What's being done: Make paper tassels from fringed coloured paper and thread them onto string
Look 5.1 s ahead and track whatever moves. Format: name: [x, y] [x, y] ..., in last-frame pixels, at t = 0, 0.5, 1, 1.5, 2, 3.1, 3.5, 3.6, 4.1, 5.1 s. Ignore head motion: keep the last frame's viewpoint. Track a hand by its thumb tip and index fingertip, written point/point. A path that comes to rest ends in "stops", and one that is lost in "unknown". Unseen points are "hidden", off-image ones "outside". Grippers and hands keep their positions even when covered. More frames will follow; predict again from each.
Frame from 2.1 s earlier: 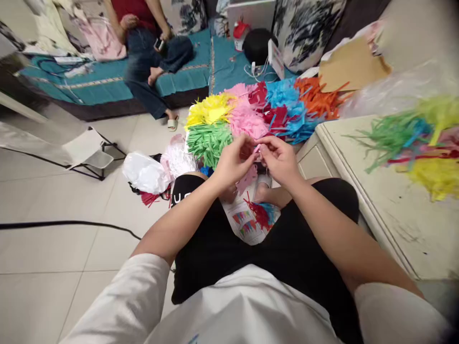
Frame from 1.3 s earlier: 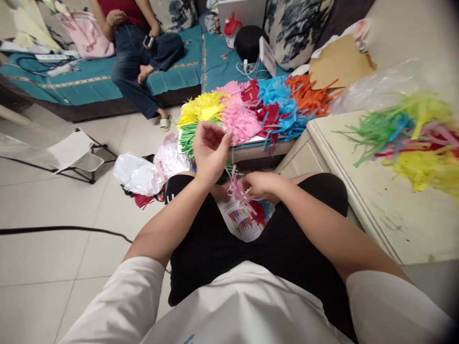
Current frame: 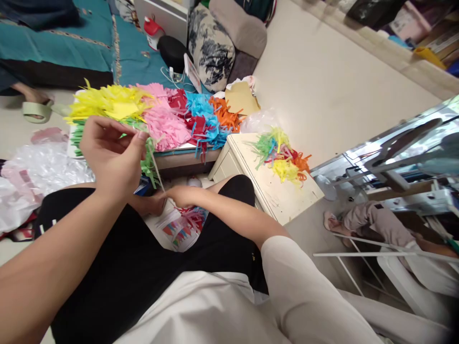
white string: [156, 169] [163, 167] [164, 168] [167, 170] [179, 176] [182, 174] [182, 151] [181, 152] [174, 155] [176, 155]
yellow paper tassel: [280, 140] [280, 140] [276, 139] [314, 91] [149, 143] [166, 163] [168, 183] [165, 185] [163, 185] [167, 189]
left hand: [151, 137]/[123, 132] [154, 138]/[126, 131] [156, 138]/[128, 132] [170, 145]/[139, 133] [182, 171]/[184, 147] [176, 143]/[170, 153] [187, 161]/[181, 171] [187, 161]/[182, 171] [182, 161]/[183, 170] [174, 161]/[170, 168]

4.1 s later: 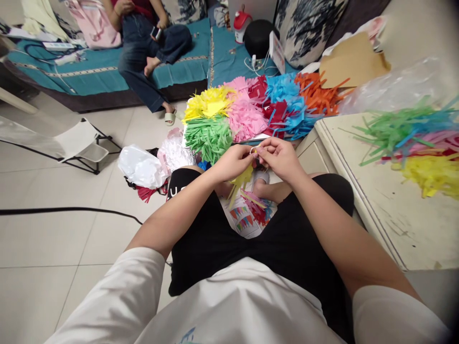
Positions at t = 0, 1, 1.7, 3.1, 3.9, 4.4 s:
white string: [253, 149] [254, 149] [258, 146] [263, 141] [261, 146] [257, 150]
yellow paper tassel: [243, 178] [245, 182] [251, 170] [256, 177] [254, 174] [250, 179]
left hand: [259, 156]/[259, 165] [252, 155]/[248, 161] [258, 151]/[250, 151] [264, 156]/[254, 154] [264, 151]/[255, 150] [256, 153]/[252, 154]
right hand: [252, 148]/[259, 151] [250, 154]/[258, 154] [254, 149]/[257, 140] [258, 147]/[262, 151] [256, 147]/[259, 152] [253, 148]/[258, 155]

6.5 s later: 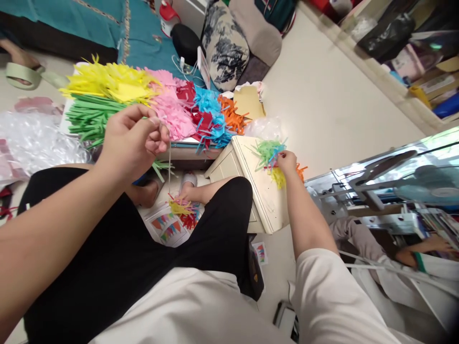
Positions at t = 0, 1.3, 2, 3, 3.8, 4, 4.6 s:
white string: [170, 164] [174, 163] [167, 174] [196, 142] [191, 139] [190, 137] [185, 140]
green paper tassel: [267, 152] [239, 134] [174, 161] [175, 159] [172, 169] [164, 170] [161, 172]
left hand: [168, 115]/[153, 121] [187, 136]/[174, 140] [183, 141]/[177, 143] [179, 132]/[167, 125] [191, 146]/[177, 143] [189, 146]/[176, 142] [193, 150]/[181, 146]
right hand: [279, 155]/[276, 154] [234, 116]/[248, 127] [177, 136]/[185, 144] [204, 121]/[209, 132] [175, 139]/[183, 140] [184, 138]/[188, 138] [179, 145]/[186, 142]

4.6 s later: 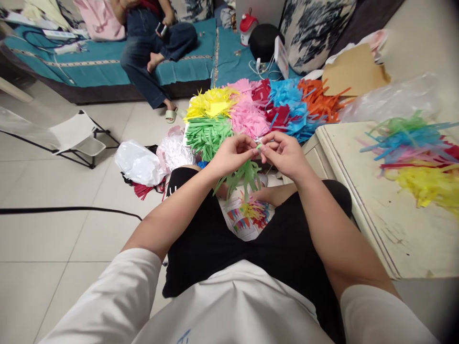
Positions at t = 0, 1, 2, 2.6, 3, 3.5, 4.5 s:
white string: [260, 143] [256, 145] [256, 148] [253, 147] [259, 145] [258, 144] [248, 149]
green paper tassel: [242, 176] [243, 173] [237, 175] [242, 167] [242, 167] [243, 168] [243, 163]
left hand: [267, 153]/[255, 150] [262, 151]/[253, 150] [249, 154]/[251, 153] [249, 143]/[245, 143] [252, 147]/[248, 145] [252, 144]/[248, 143] [251, 128]/[241, 137]
right hand: [254, 149]/[261, 145] [252, 150]/[260, 149] [246, 155]/[256, 153] [247, 151]/[250, 128] [250, 151]/[250, 129] [248, 148]/[251, 132] [248, 151]/[252, 151]

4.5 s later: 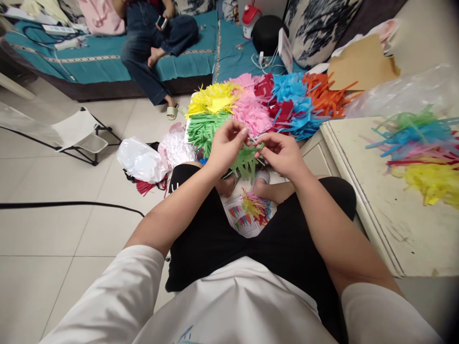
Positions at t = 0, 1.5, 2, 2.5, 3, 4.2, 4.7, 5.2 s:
white string: [251, 145] [253, 167] [255, 170] [258, 188] [259, 185] [257, 185] [248, 184] [262, 136]
green paper tassel: [245, 161] [251, 216] stops
orange paper tassel: hidden outside outside outside outside hidden [268, 146] [252, 168]
left hand: [255, 124]/[244, 133] [258, 125]/[247, 133] [269, 136]/[256, 138] [260, 142]/[253, 140] [263, 145]/[255, 142] [267, 144]/[257, 143] [277, 158]/[265, 156] [266, 137]/[256, 143]
right hand: [251, 148]/[255, 147] [232, 172]/[229, 173] [306, 163]/[300, 162] unknown

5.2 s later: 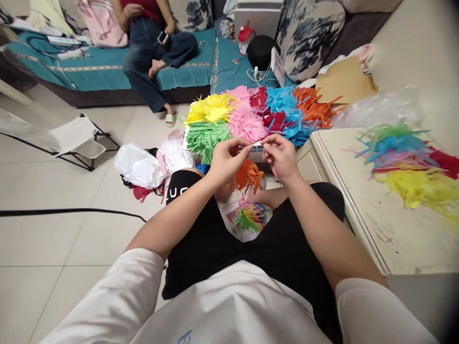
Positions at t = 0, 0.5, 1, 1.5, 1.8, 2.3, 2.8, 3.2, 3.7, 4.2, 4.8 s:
white string: [257, 144] [235, 188] [240, 172] [258, 178] [250, 186] [252, 186] [251, 186] [251, 186] [251, 192] [250, 189] [250, 193]
orange paper tassel: [247, 174] [248, 172] [260, 175] [244, 161] [246, 174] [245, 170] [244, 174] [245, 173] [245, 176] [244, 175] [245, 179]
left hand: [260, 146]/[251, 151] [262, 151]/[251, 153] [248, 146]/[250, 148] [232, 144]/[238, 128] [256, 158]/[249, 143] [257, 155]/[252, 152] [257, 157]/[252, 153] [256, 155]/[248, 151] [252, 157]/[249, 152] [248, 158]/[250, 154] [248, 156]/[251, 154]
right hand: [259, 145]/[263, 145] [249, 151]/[251, 148] [260, 144]/[261, 149] [258, 161]/[254, 154] [243, 158]/[252, 154] [242, 156]/[252, 157] [242, 159]/[251, 159] [242, 159]/[248, 160] [243, 158]/[249, 161] stops

